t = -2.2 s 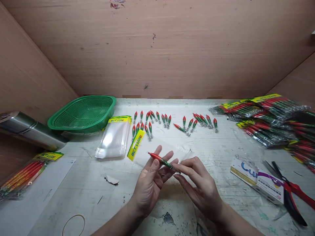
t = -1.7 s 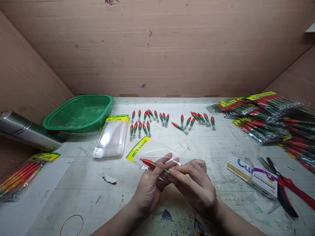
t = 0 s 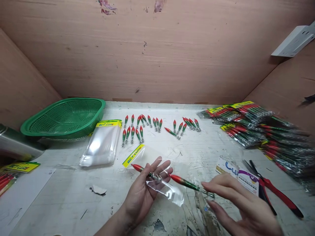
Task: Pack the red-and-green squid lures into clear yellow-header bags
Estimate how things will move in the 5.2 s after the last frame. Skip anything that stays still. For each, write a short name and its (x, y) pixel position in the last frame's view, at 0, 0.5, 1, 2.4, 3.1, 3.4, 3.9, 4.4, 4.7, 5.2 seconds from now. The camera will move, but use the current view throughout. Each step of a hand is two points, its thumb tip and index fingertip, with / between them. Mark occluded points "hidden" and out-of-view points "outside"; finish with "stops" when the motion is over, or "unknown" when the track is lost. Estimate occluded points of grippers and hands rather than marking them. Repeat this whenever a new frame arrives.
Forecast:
clear yellow-header bag: (154, 170) (153, 171) (150, 171) (152, 170) (150, 170) (148, 170) stops
red-and-green squid lure: (187, 184) (150, 172) (146, 170) (148, 171) (147, 172) (145, 171) (143, 171) stops
red-and-green squid lure: (171, 132) (171, 132) (171, 132) (158, 166) (153, 166) (149, 165) (147, 166) (145, 164) stops
red-and-green squid lure: (175, 125) (175, 125) (175, 125) (175, 125) (175, 125) (175, 125) (175, 125) (172, 130) (197, 162) (163, 173)
left hand: (149, 161)/(161, 158) (157, 169)/(169, 167) (150, 163)/(161, 160) (153, 165)/(163, 161) (156, 172)/(163, 159) (150, 167)/(157, 155) (146, 162)/(154, 154) (145, 160)/(153, 153) (145, 159)/(151, 152) (147, 161)/(152, 154)
right hand: (214, 200)/(205, 188) (178, 183)/(167, 175) (189, 141)/(191, 141) (178, 180)/(176, 178) (180, 184)/(173, 180) (183, 191)/(169, 185) (175, 133)/(177, 132) (176, 131)/(176, 132) (212, 166)/(211, 164) (176, 192)/(177, 180)

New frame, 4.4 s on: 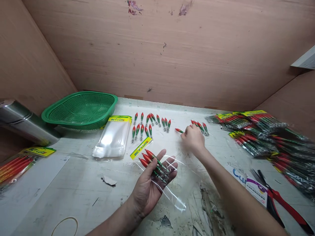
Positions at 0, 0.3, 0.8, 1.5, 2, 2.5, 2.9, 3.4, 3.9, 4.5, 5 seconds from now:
red-and-green squid lure: (150, 168) (150, 168) (150, 170) (156, 175) (154, 178) (153, 177) (153, 177) (152, 176) (154, 177) (153, 175) (155, 178)
red-and-green squid lure: (154, 164) (153, 164) (154, 165) (159, 170) (157, 172) (155, 171) (156, 171) (156, 171) (157, 172) (156, 170) (158, 173)
red-and-green squid lure: (157, 161) (156, 160) (157, 161) (163, 166) (160, 167) (158, 167) (159, 166) (159, 167) (160, 167) (159, 165) (161, 169)
red-and-green squid lure: (181, 132) (210, 165) (176, 171) (170, 164) (167, 165) (163, 162) (162, 162) (163, 162) (164, 163) (162, 161) (165, 164)
red-and-green squid lure: (193, 131) (193, 131) (193, 131) (193, 131) (193, 131) (193, 131) (193, 131) (193, 126) (197, 131) (222, 152) (188, 174)
left hand: (157, 157)/(163, 151) (156, 157)/(161, 151) (159, 159)/(162, 152) (167, 167)/(173, 159) (159, 161)/(162, 154) (158, 160)/(160, 152) (159, 160)/(162, 152) (160, 162)/(162, 154) (160, 162)/(162, 155) (158, 160)/(160, 153) (160, 162)/(163, 154)
right hand: (185, 133)/(184, 134) (227, 169)/(224, 168) (188, 190)/(191, 180) (190, 185)/(186, 183) (191, 185)/(188, 184) (205, 166)/(204, 163) (191, 135)/(192, 138) (192, 131)/(193, 133) (199, 137)/(201, 137) (236, 162)/(232, 158) (203, 192)/(201, 184)

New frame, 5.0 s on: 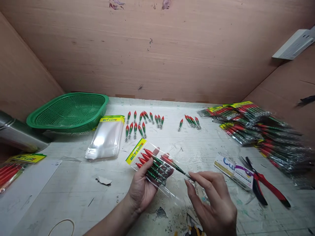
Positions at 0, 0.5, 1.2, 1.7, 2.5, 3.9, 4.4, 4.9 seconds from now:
clear yellow-header bag: (153, 167) (154, 167) (154, 166) (154, 167) (155, 167) (155, 169) (159, 172) (170, 179)
red-and-green squid lure: (148, 173) (149, 174) (149, 174) (149, 175) (150, 175) (150, 177) (154, 179) (163, 182)
red-and-green squid lure: (151, 168) (152, 169) (152, 169) (152, 169) (153, 170) (153, 173) (157, 175) (167, 181)
red-and-green squid lure: (154, 164) (155, 165) (155, 164) (155, 165) (156, 166) (156, 168) (161, 172) (171, 180)
red-and-green squid lure: (157, 159) (157, 160) (158, 160) (158, 160) (158, 162) (159, 164) (164, 169) (174, 179)
red-and-green squid lure: (174, 166) (167, 162) (166, 160) (166, 161) (164, 158) (165, 159) (168, 164) (184, 185)
left hand: (153, 158)/(156, 150) (155, 159)/(158, 150) (155, 159)/(157, 150) (156, 160)/(157, 150) (159, 162)/(159, 150) (164, 165)/(164, 154) (168, 170)/(172, 166) (159, 178)/(149, 162)
right hand: (192, 181)/(189, 175) (181, 176)/(182, 174) (182, 179)/(179, 166) (185, 178)/(184, 171) (186, 177)/(184, 176) (184, 178)/(185, 176) (185, 182)/(186, 176) (188, 202)/(184, 203)

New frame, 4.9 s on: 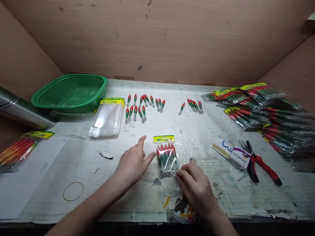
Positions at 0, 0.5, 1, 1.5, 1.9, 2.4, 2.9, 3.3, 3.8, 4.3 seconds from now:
left hand: (156, 155)/(148, 142) (163, 182)/(153, 162) (159, 181)/(153, 164) (160, 186)/(168, 190) (156, 185)/(163, 188) (155, 179)/(159, 184) (158, 173)/(159, 178) (157, 186)/(161, 189) (155, 177)/(156, 182) (154, 171)/(154, 178)
right hand: (181, 175)/(177, 176) (164, 192)/(162, 195) (240, 167)/(237, 168) (188, 189)/(178, 189) (187, 189)/(179, 189) (185, 180)/(181, 184) (182, 170)/(181, 176) (185, 189)/(181, 187) (182, 176)/(181, 181) (178, 167)/(178, 174)

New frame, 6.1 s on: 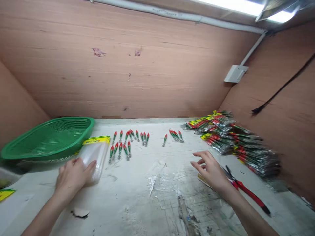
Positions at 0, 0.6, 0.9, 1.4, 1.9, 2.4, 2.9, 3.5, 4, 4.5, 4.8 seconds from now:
clear yellow-header bag: (93, 156) (77, 151) (123, 169) (128, 178) (119, 179) (123, 183) (123, 183) (119, 180) (128, 182) (130, 184) (129, 186)
red-and-green squid lure: (165, 139) (165, 139) (165, 139) (165, 139) (166, 139) (159, 185) (149, 186) (137, 190) (135, 189) (133, 189) (130, 189)
left hand: (95, 162)/(82, 168) (66, 158)/(64, 161) (125, 179)/(118, 176) (138, 188)/(134, 178) (129, 180)/(125, 176) (131, 181)/(127, 177) (133, 181)/(131, 177) (129, 183)/(133, 176) (129, 180)/(141, 176) (126, 179)/(133, 169) (128, 179)/(136, 172)
right hand: (192, 158)/(193, 155) (192, 190)/(191, 183) (152, 205)/(151, 189) (146, 196)/(148, 201) (163, 145)/(166, 144) (174, 195)/(171, 187) (163, 198)/(157, 189) (150, 199)/(146, 191) (154, 193)/(146, 183) (146, 197)/(140, 189) (138, 204)/(138, 193)

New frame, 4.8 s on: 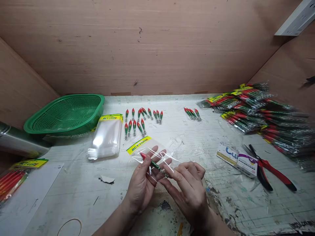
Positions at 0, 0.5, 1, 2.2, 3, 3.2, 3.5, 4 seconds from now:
clear yellow-header bag: (155, 161) (150, 162) (152, 159) (149, 156) (153, 157) (154, 158) (154, 157) (159, 162)
red-and-green squid lure: (153, 163) (143, 162) (144, 161) (143, 159) (146, 160) (147, 161) (147, 161) (151, 164)
red-and-green squid lure: (188, 113) (188, 113) (188, 112) (178, 164) (184, 172) (187, 173) (183, 167) (180, 169)
red-and-green squid lure: (190, 113) (190, 113) (191, 112) (187, 135) stops
left hand: (150, 154)/(156, 148) (149, 156)/(153, 150) (150, 156)/(155, 149) (145, 153)/(151, 145) (147, 154)/(155, 147) (148, 154)/(156, 147) (149, 155)/(158, 148) (156, 159)/(164, 154)
right hand: (164, 176)/(164, 168) (188, 157)/(182, 156) (191, 117)/(191, 117) (192, 175)/(190, 174) (203, 183)/(195, 177) (208, 186)/(202, 181) (203, 180)/(198, 177) (199, 182)/(192, 178)

